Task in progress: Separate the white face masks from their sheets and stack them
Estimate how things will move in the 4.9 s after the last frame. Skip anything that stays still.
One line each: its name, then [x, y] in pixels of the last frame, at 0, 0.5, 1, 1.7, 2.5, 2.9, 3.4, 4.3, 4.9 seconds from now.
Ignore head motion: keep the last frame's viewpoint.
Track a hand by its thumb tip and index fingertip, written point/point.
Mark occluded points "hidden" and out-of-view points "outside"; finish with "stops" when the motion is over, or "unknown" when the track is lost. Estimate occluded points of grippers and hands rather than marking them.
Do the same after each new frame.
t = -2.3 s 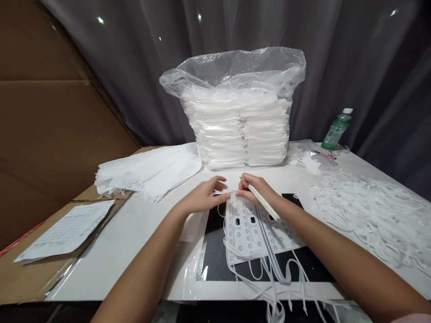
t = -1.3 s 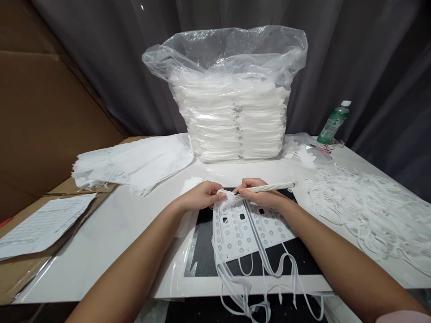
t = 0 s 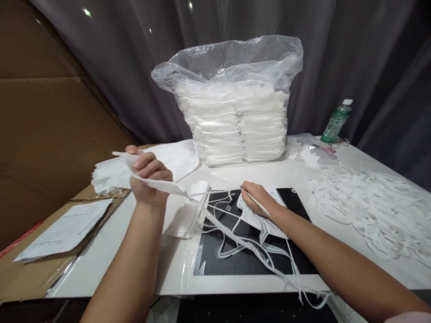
white pen-shaped craft knife: [257, 203] [264, 201] [274, 188] [277, 180] [274, 185] [272, 189] [273, 185] stops
white die-cut mask sheets with stringy edges: [259, 229] [259, 235] [259, 231] [259, 230] [261, 232] [260, 227] [268, 229] stops
white mask piece: [152, 177] [189, 207] [195, 197] [195, 197] [195, 197] [195, 197] [195, 197] hidden hidden
white mask piece: hidden hidden hidden hidden hidden [243, 203] [223, 206] [197, 210] [197, 210]
left hand: [132, 153]/[133, 153] [208, 188]/[207, 176] [243, 197]/[242, 193] [239, 198]/[239, 179] [242, 193]/[236, 177] [238, 191]/[236, 193] unknown
right hand: [241, 191]/[243, 196] [241, 189]/[243, 196] [243, 185]/[247, 189] [249, 181]/[257, 183] [248, 185]/[255, 188] [251, 181]/[257, 186] [261, 177]/[267, 180] stops

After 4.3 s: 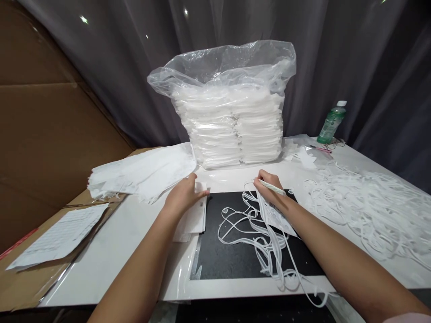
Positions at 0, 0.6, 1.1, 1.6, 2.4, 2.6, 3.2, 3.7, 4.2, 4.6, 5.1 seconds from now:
white pen-shaped craft knife: [271, 187] [271, 186] [271, 187] [271, 187] [272, 196] [280, 182] [277, 180] [277, 186] [272, 196] [273, 191] [280, 183]
white die-cut mask sheets with stringy edges: [267, 230] [266, 230] [266, 230] [266, 231] [266, 233] [255, 225] [247, 228] [249, 227] [251, 225] [251, 225] [238, 215]
white mask piece: [194, 214] [194, 213] [194, 214] [166, 213] [185, 204] [185, 204] [185, 204] [185, 204] [185, 204] hidden hidden
white mask piece: hidden hidden hidden hidden hidden hidden hidden hidden [236, 206] [228, 193] [137, 207]
left hand: [208, 192]/[198, 179] [209, 196]/[199, 184] [210, 195]/[201, 181] [196, 187]/[188, 192] [257, 203]/[252, 188] [241, 197]/[241, 181] [230, 188]/[230, 176] [236, 191]/[232, 176] [239, 201]/[239, 185] [225, 181]/[218, 181] [166, 161]/[180, 170]
right hand: [258, 179]/[262, 184] [257, 179]/[262, 184] [257, 180]/[262, 184] [257, 180]/[261, 184] [243, 179]/[249, 186] [246, 176]/[248, 183] [240, 182]/[249, 187] [245, 185]/[255, 191] [248, 186]/[256, 192] [253, 183]/[261, 188] [257, 178]/[265, 184]

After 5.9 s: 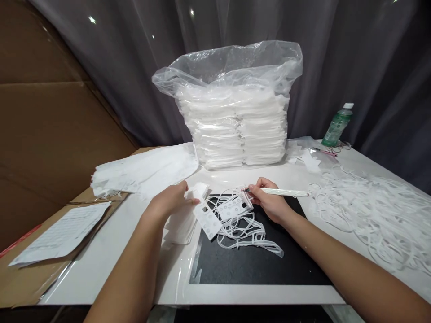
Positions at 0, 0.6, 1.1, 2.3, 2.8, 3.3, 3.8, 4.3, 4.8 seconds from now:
white pen-shaped craft knife: [279, 192] [280, 192] [280, 192] [282, 192] [280, 194] [279, 196] [286, 187] [295, 181] [288, 184]
white mask piece: [202, 214] [166, 180] [183, 210] [187, 203] [187, 203] [187, 203] hidden hidden hidden
white mask piece: hidden hidden hidden [230, 202] [231, 202] [237, 206] [216, 176] [150, 179] [172, 210]
left hand: [199, 199]/[188, 191] [174, 164]/[173, 173] [198, 177]/[194, 183] [234, 194]/[232, 198] [236, 194]/[234, 197] [241, 207]/[239, 211] [183, 161]/[198, 162] [129, 155]/[149, 159] [191, 185]/[193, 181]
right hand: [249, 185]/[258, 193] [249, 185]/[259, 193] [249, 186]/[258, 193] [249, 188]/[258, 194] [249, 188]/[258, 195] [256, 182]/[263, 191] [270, 175]/[276, 181] [281, 172]/[286, 177] [274, 174]/[280, 181]

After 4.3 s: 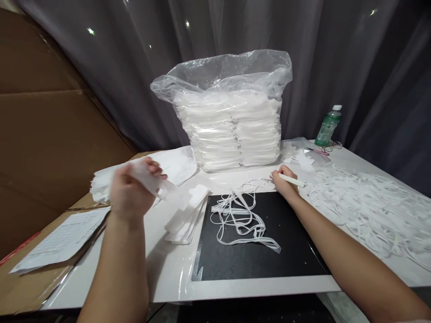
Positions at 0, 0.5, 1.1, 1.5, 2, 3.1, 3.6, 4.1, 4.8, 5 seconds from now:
white pen-shaped craft knife: [290, 179] [284, 183] [283, 185] [262, 221] [342, 174] [274, 289] [268, 304] [313, 254] [327, 280] [288, 307]
white die-cut mask sheets with stringy edges: [240, 218] [240, 220] [240, 219] [240, 220] [291, 166] hidden hidden hidden hidden hidden
white mask piece: [152, 181] [173, 211] [183, 215] [182, 217] hidden hidden hidden hidden hidden hidden
left hand: [132, 160]/[151, 162] [191, 187]/[192, 183] [197, 212]/[184, 206] [198, 206]/[184, 209] [226, 217]/[217, 198] [281, 187]/[275, 178] [271, 167]/[273, 173] [245, 178]/[225, 174] [298, 193]/[287, 181] [287, 162]/[291, 156]
right hand: [276, 171]/[281, 176] [270, 174]/[276, 180] [267, 174]/[273, 181] [234, 206]/[236, 203] [319, 140]/[326, 147] [257, 292]/[255, 253] [241, 314]/[241, 277] [317, 220]/[313, 216] [311, 230]/[309, 240] [257, 310]/[253, 281]

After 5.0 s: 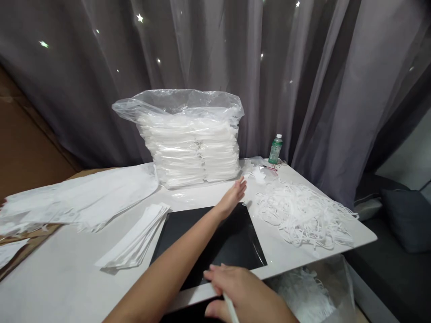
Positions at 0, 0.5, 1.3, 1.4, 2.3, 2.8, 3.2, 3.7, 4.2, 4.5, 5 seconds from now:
white pen-shaped craft knife: [230, 308] [286, 290] outside [235, 317] [238, 248] [253, 213] [260, 254] [276, 261] outside outside outside
left hand: [238, 181]/[244, 176] [201, 267]/[199, 241] [186, 239]/[190, 236] [188, 247]/[191, 235] [214, 261]/[204, 235] [255, 266]/[253, 260] [203, 276]/[189, 248] [220, 263]/[223, 249] [198, 250]/[200, 229] [227, 262]/[227, 236] [206, 250]/[201, 231]
right hand: [202, 318]/[203, 293] [273, 258]/[276, 248] [214, 306]/[206, 275] [224, 286]/[222, 264] [227, 238]/[229, 225] [238, 205]/[240, 211] [241, 235]/[246, 241] [258, 233]/[266, 243] [242, 304]/[231, 282] [255, 300]/[242, 273] [244, 290]/[243, 305]

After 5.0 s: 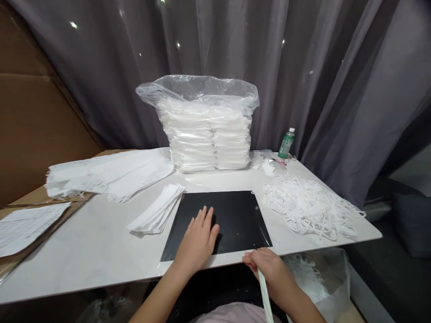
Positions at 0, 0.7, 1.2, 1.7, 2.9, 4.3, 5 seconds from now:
white pen-shaped craft knife: [265, 294] [368, 235] [423, 239] [414, 244] [272, 225] [209, 202] [228, 175]
small stack of white mask pieces: [157, 210] [157, 210] [157, 210] [157, 210] [157, 210] [159, 215] [203, 198]
left hand: [216, 226]/[211, 210] [322, 287]/[319, 244] [335, 285]/[349, 255] [331, 265]/[319, 231] [245, 188]/[241, 178] [178, 203]/[166, 205] [206, 215]/[202, 195]
right hand: [248, 260]/[247, 272] [339, 194]/[343, 203] [385, 191]/[391, 187] [384, 197]/[391, 206] [265, 206]/[270, 212] [221, 193]/[218, 189] [211, 206]/[206, 191]

